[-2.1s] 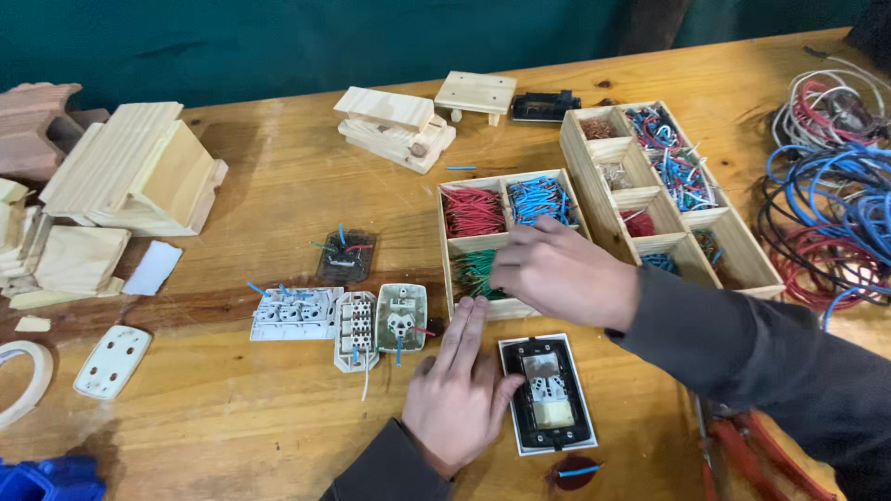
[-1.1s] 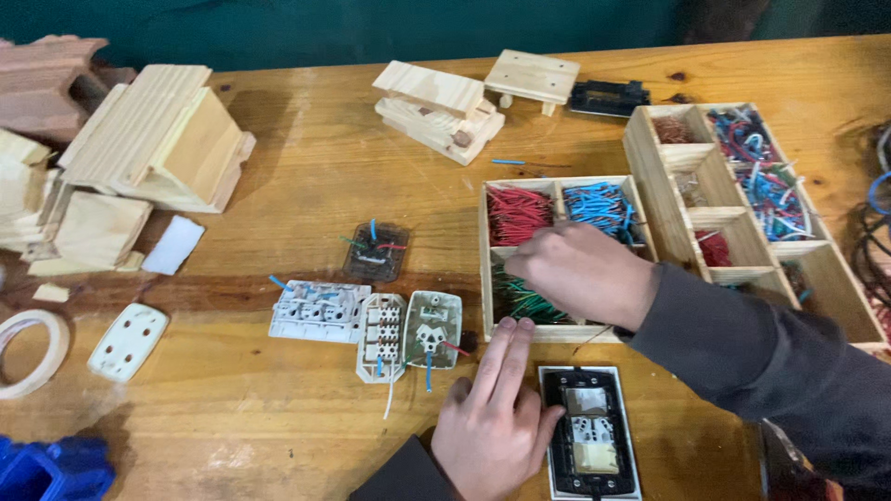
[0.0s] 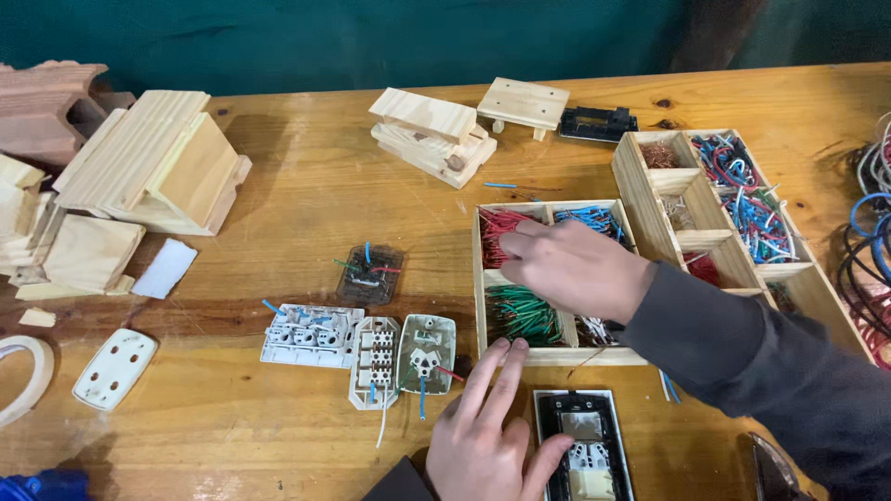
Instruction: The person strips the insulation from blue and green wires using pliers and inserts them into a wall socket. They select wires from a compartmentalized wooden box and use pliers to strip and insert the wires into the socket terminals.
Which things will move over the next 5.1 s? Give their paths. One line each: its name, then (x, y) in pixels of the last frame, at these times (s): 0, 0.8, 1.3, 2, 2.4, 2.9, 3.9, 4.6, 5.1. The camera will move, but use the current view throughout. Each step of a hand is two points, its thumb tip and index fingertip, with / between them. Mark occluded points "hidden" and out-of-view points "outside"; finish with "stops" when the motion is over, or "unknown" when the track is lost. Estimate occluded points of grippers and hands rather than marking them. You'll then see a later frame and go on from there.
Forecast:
right hand: (530, 275)/(533, 280) (532, 266)/(516, 257) (543, 267)/(521, 255) (533, 238)/(544, 246) (540, 250)/(541, 258) (550, 276)/(539, 282) (527, 295)/(531, 303) (537, 290)/(526, 299) (537, 298)/(538, 314)

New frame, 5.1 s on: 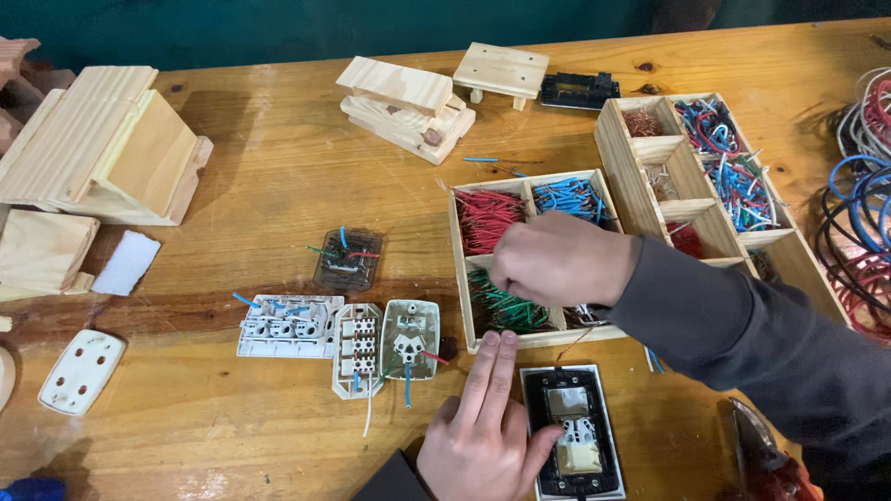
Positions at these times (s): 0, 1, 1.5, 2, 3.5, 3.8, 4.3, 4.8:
left hand: (562, 424)/(508, 416) (567, 430)/(509, 415) (563, 427)/(509, 409) (565, 428)/(508, 413) (565, 429)/(507, 418) (567, 429)/(510, 412) (572, 432)/(509, 420) (540, 404)/(520, 357)
right hand: (520, 275)/(521, 291) (510, 270)/(516, 280) (517, 264)/(513, 275) (510, 263)/(519, 278) (507, 277)/(499, 280) (512, 285)/(507, 291) (529, 286)/(541, 297) (524, 272)/(516, 279)

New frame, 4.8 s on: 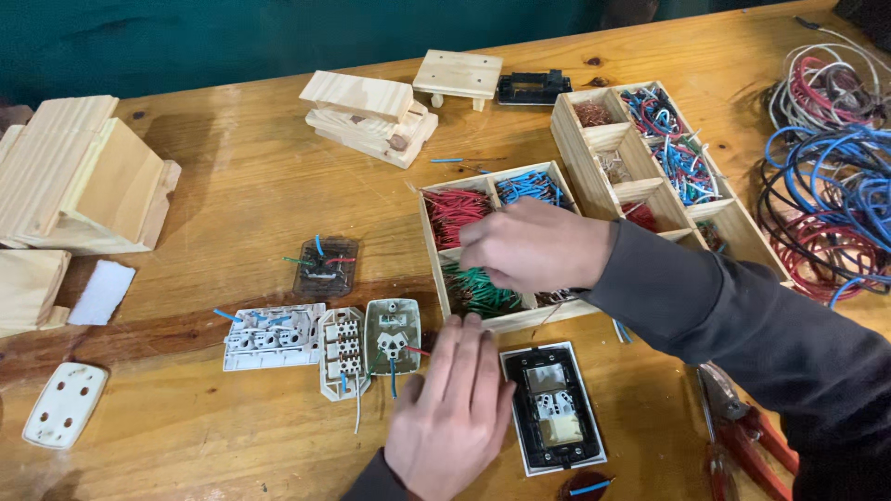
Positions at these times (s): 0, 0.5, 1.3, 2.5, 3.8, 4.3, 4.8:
four-compartment wooden wire box: (507, 246) (507, 246) (507, 246) (499, 251) (517, 262) stops
left hand: (516, 379)/(493, 337) (479, 379)/(458, 325) (456, 412)/(457, 331) (481, 374)/(484, 352) (477, 406)/(486, 373) stops
right hand: (493, 261)/(486, 268) (485, 310)/(496, 293) (494, 295)/(505, 295) (514, 294)/(511, 284) (537, 297)/(542, 303) (505, 322)/(523, 321) (502, 299)/(518, 304)

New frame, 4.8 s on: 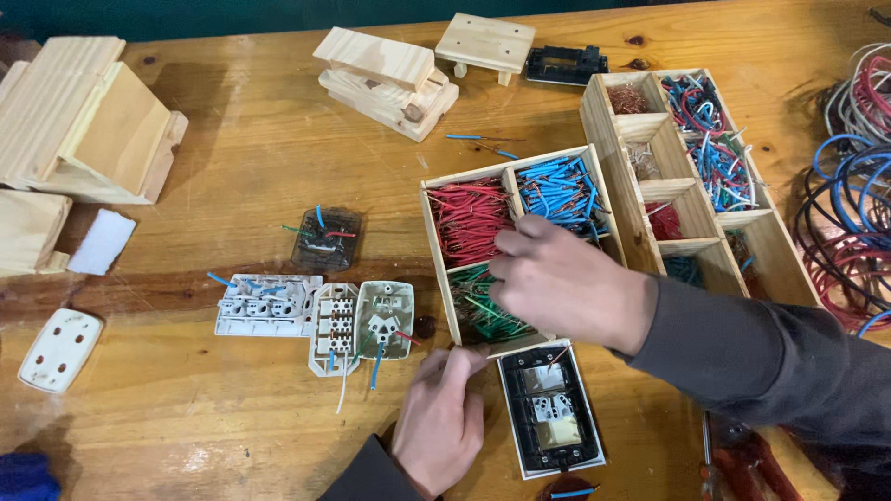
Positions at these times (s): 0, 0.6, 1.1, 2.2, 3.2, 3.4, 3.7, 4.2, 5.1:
short green wire piece: hidden hidden hidden (554, 439) outside (853, 492) (837, 486) outside outside
orange-handled combination pliers: hidden hidden hidden outside (848, 442) (857, 435) outside outside outside
left hand: (468, 395)/(483, 365) (470, 395)/(483, 369) (473, 398)/(486, 364) (559, 451)/(557, 442) outside outside (840, 492)/(844, 476) outside outside
right hand: (509, 292)/(525, 299) (506, 281)/(525, 280) (510, 295)/(538, 298) (593, 472)/(592, 459) (802, 465)/(845, 414) (827, 458)/(859, 427) outside outside outside

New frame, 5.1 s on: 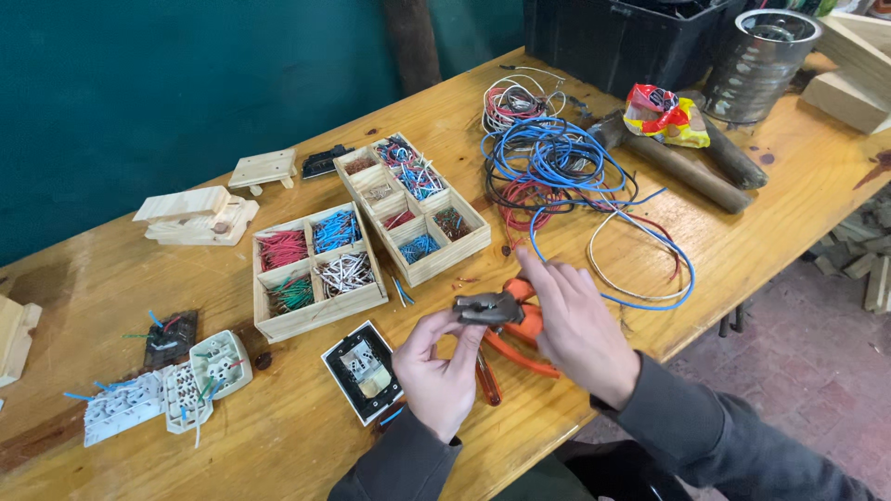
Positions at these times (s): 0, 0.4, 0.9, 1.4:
short green wire piece: (461, 319) (462, 310) (462, 308) (472, 302)
orange-handled combination pliers: (517, 312) (513, 304) (508, 308) (517, 289)
right hand: (541, 310)/(522, 268) (496, 317)/(514, 290) (495, 317)/(508, 300) (512, 305)/(512, 288)

